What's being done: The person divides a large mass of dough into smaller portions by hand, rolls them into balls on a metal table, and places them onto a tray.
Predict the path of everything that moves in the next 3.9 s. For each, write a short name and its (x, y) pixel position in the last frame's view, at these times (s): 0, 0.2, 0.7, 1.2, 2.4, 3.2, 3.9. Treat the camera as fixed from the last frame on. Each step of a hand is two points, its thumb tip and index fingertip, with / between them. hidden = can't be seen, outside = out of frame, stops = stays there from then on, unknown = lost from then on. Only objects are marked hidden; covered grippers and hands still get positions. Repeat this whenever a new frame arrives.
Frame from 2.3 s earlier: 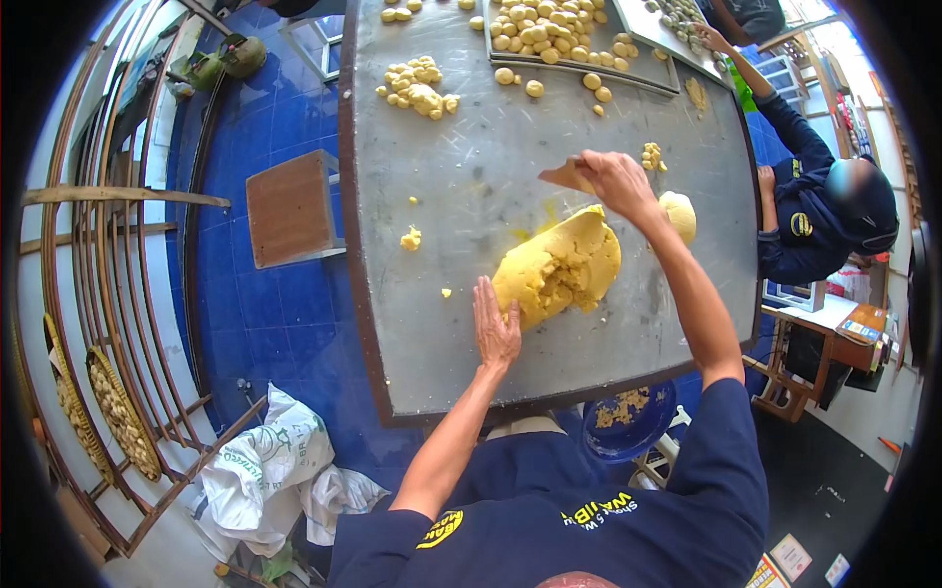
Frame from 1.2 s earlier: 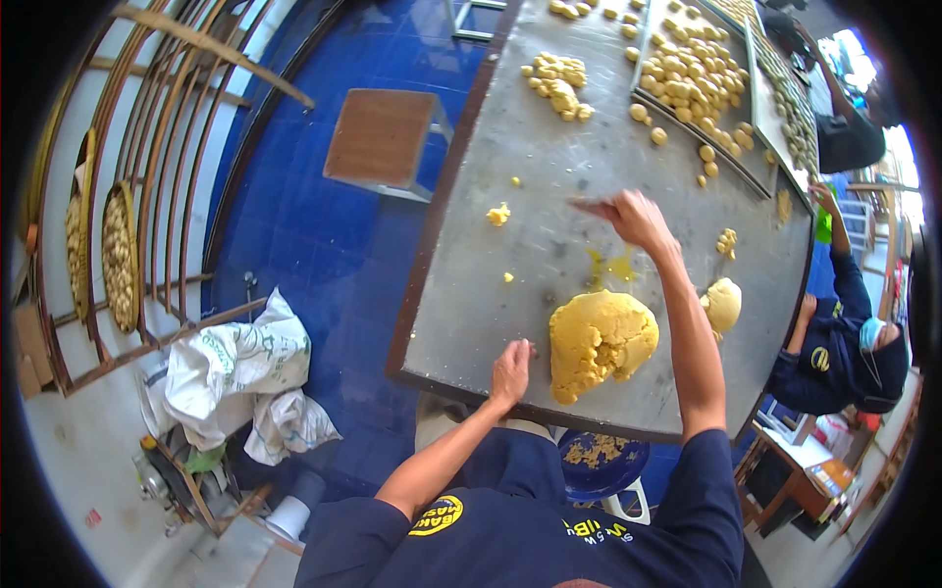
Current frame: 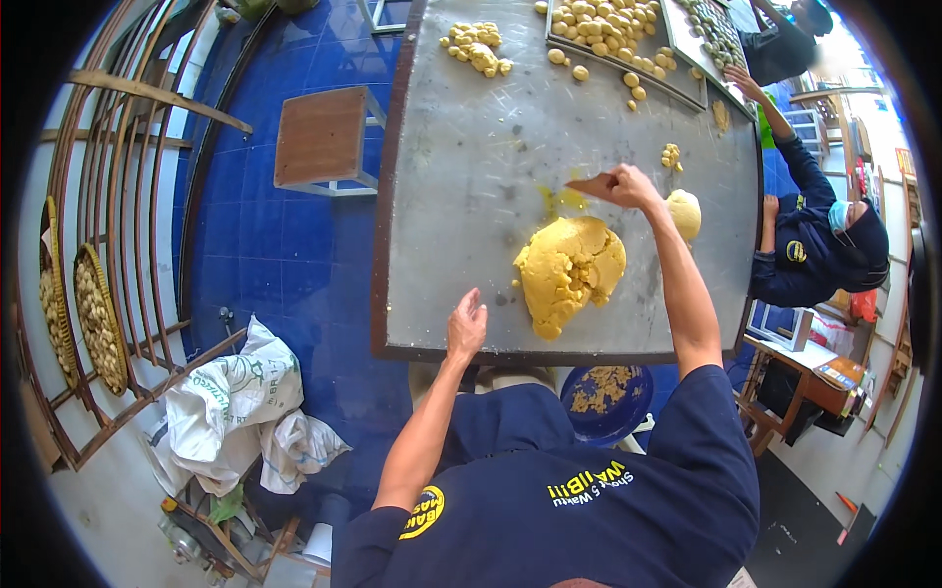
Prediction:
large yellow dough mass: (568, 270) (574, 274) (573, 291) (566, 289) (573, 296) (585, 271) (575, 279)
red dough scraper: (592, 185) (587, 214) (599, 251) (555, 193) (531, 269) (504, 316) (493, 328)
left hand: (483, 305)/(474, 289) (541, 304)/(512, 272) (556, 304)/(521, 266) (518, 306)/(485, 294) (435, 327)/(432, 315) (383, 440)/(387, 439) (324, 377)/(326, 371)
right hand: (613, 190)/(599, 180) (604, 215)/(593, 208) (610, 259)/(592, 247) (565, 207)/(556, 203) (544, 267)/(543, 267) (544, 327)/(535, 318) (548, 295)/(540, 280)

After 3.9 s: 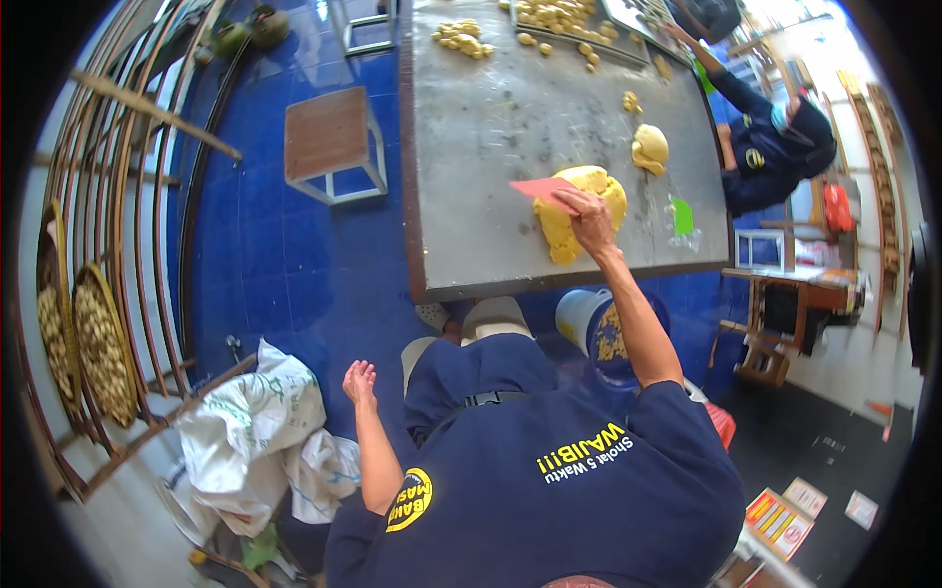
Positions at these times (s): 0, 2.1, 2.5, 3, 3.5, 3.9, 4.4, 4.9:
red dough scraper: (545, 191) (638, 215) (634, 206) stops
round dough ball: (545, 49) (545, 49) (545, 49) (545, 49) (526, 50) hidden hidden hidden
left hand: (355, 363)/(356, 359) (435, 243)/(439, 249) (385, 228)/(377, 236) (360, 228)/(379, 242) (366, 231)/(385, 243) (370, 231)/(388, 241) stops
right hand: (565, 204)/(555, 194) (642, 218)/(654, 214) (599, 142)/(601, 135) (543, 66)/(551, 52) (507, 60)/(515, 40) (573, 29)/(577, 33) (582, 63)/(595, 66) (586, 32)/(592, 37)

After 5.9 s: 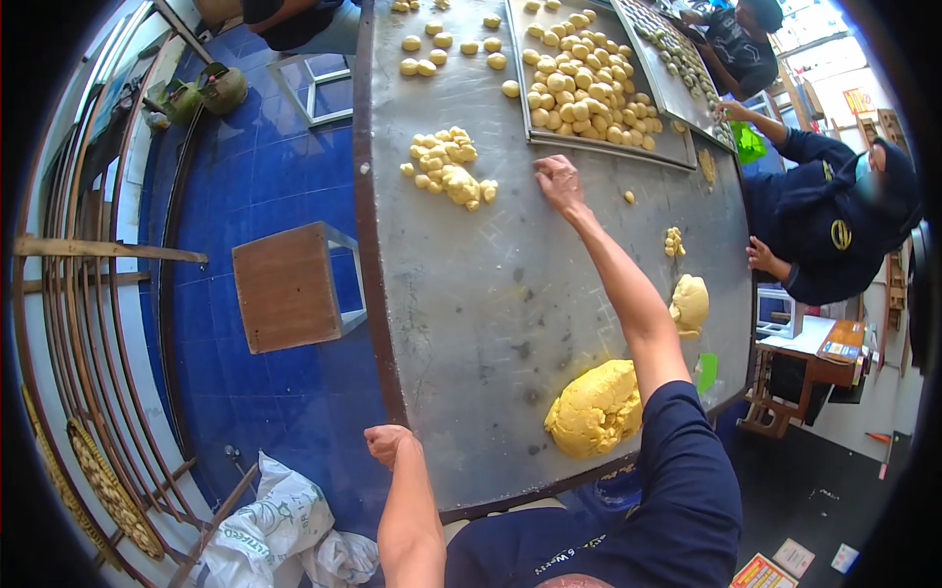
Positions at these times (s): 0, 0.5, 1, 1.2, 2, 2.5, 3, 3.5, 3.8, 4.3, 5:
pile of dough pieces: (447, 168) (447, 168) (445, 165) (446, 182) (490, 350) (485, 388) (464, 412) (472, 413) stops
small dough nugget: (629, 197) (595, 191) hidden hidden hidden hidden hidden hidden hidden hidden hidden
left hand: (366, 436)/(380, 436) (368, 437)/(382, 436) (369, 438)/(382, 438) (370, 437)/(383, 437) (368, 435)/(383, 435) (368, 433)/(383, 432) (369, 423)/(385, 420) (354, 467)/(355, 463) (478, 524)/(475, 531) (490, 520)/(478, 534) (500, 516)/(479, 524)
right hand: (536, 175)/(537, 162) (594, 194)/(599, 186) (407, 174)/(421, 134) (425, 198)/(430, 167) (480, 363)/(484, 337) (508, 400)/(517, 388) (469, 391)/(460, 368) (612, 454)/(611, 441) (585, 469)/(576, 463) (575, 456)/(573, 453) (574, 459)/(571, 457)

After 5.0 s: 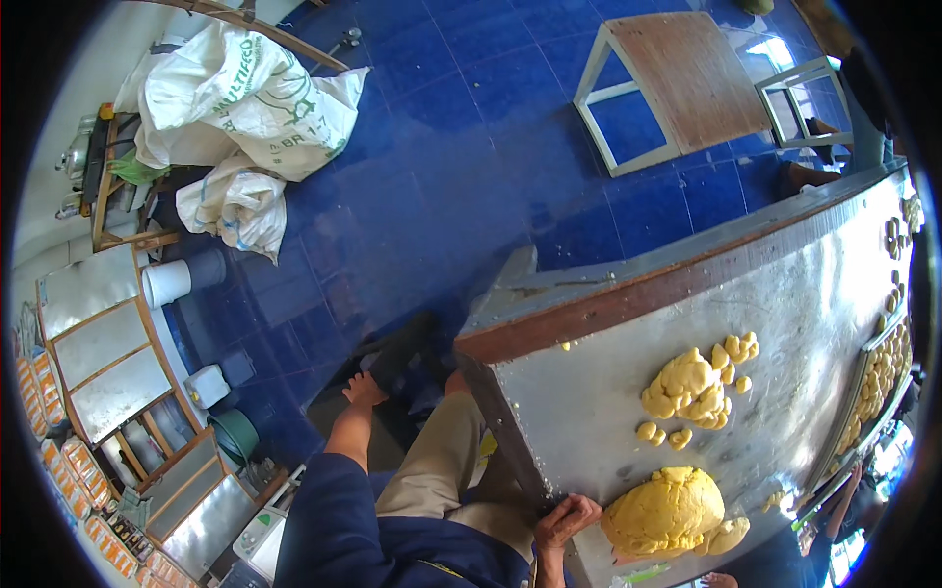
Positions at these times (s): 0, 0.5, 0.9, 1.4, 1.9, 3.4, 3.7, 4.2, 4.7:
black plastic stool: (375, 397) (363, 382) (332, 327) (318, 199) (404, 58) (473, 13) stops
wooden-top stool with white frame: (684, 81) (684, 81) (684, 81) (684, 81) (682, 95) (436, 169) (399, 228) (407, 365) (434, 420)
left hand: (390, 399)/(365, 373) (389, 394)/(366, 382) (345, 340)/(324, 329) (377, 176)/(364, 179) (374, 79)/(340, 78) (358, 143)/(372, 132) (326, 201)/(338, 195) (342, 326)/(363, 313) (385, 371)/(394, 358)
right hand: (569, 502)/(572, 498) (585, 508)/(591, 507) (638, 335)/(635, 333) (682, 137)/(657, 156) (695, 125)/(677, 134) (398, 214)/(404, 215) (363, 271)/(376, 269) (374, 395)/(384, 391) (396, 440)/(398, 432)

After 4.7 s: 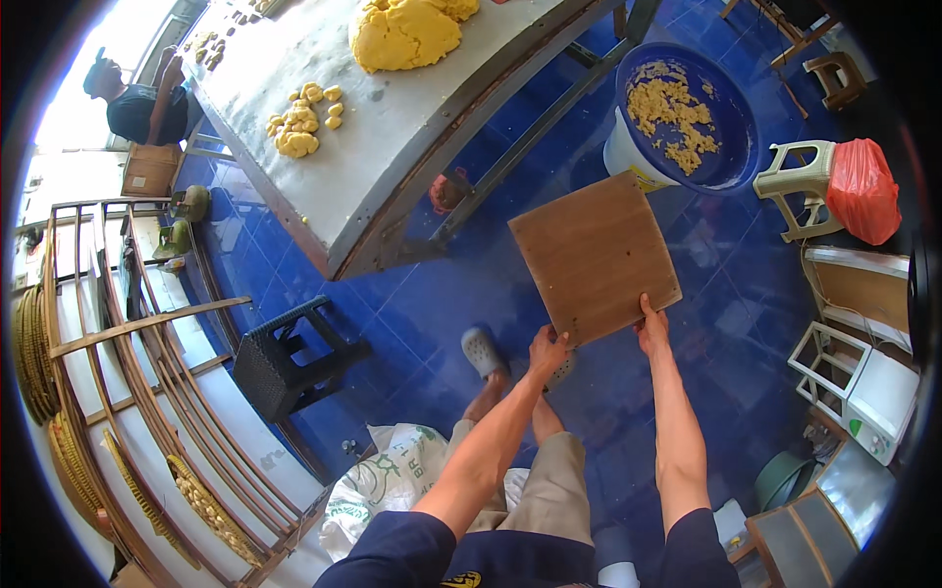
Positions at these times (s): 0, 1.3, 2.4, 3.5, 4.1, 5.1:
wooden-top stool with white frame: (595, 259) (570, 237) (570, 237) (585, 321) (566, 323) hidden
left hand: (565, 332)/(554, 326) (412, 343)/(418, 344) (534, 218)/(520, 218) (583, 333)/(592, 327) (570, 340)/(575, 333) (572, 342)/(577, 336)
right hand: (644, 291)/(646, 292) (600, 144)/(610, 134) (539, 15)/(554, 25) (476, 23)/(478, 30) (472, 21)/(475, 24) (472, 32)/(477, 37)

